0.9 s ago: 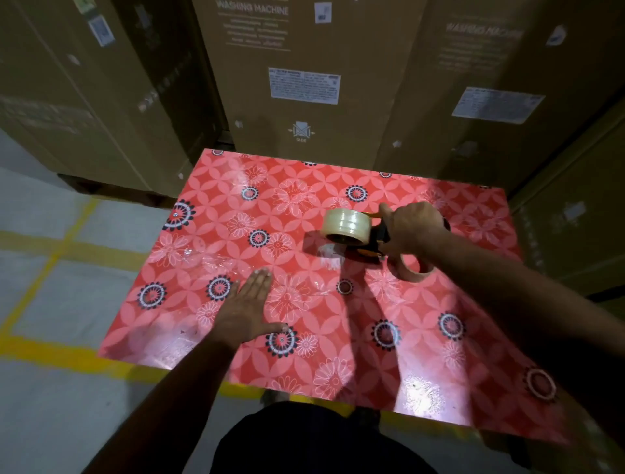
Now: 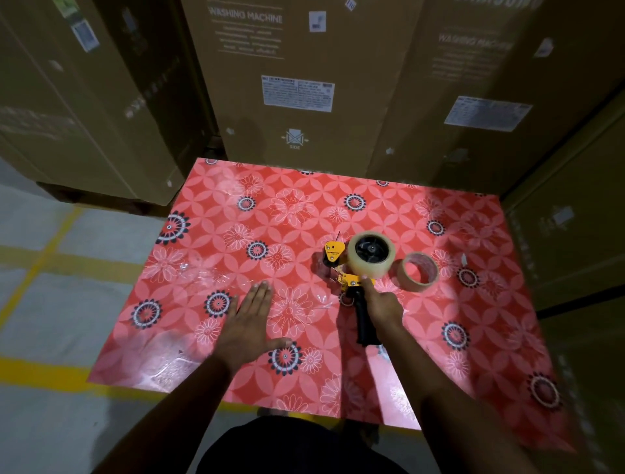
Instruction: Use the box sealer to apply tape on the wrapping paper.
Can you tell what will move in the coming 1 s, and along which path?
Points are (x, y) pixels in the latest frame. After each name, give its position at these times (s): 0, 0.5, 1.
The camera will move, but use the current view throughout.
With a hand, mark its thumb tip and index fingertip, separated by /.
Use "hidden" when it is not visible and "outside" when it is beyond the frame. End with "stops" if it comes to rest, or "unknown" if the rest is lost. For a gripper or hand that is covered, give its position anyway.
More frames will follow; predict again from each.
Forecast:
left hand: (294, 338)/(267, 284) (285, 338)/(279, 301) (229, 296)/(225, 271)
right hand: (362, 275)/(367, 306) (287, 330)/(304, 309) (298, 334)/(323, 311)

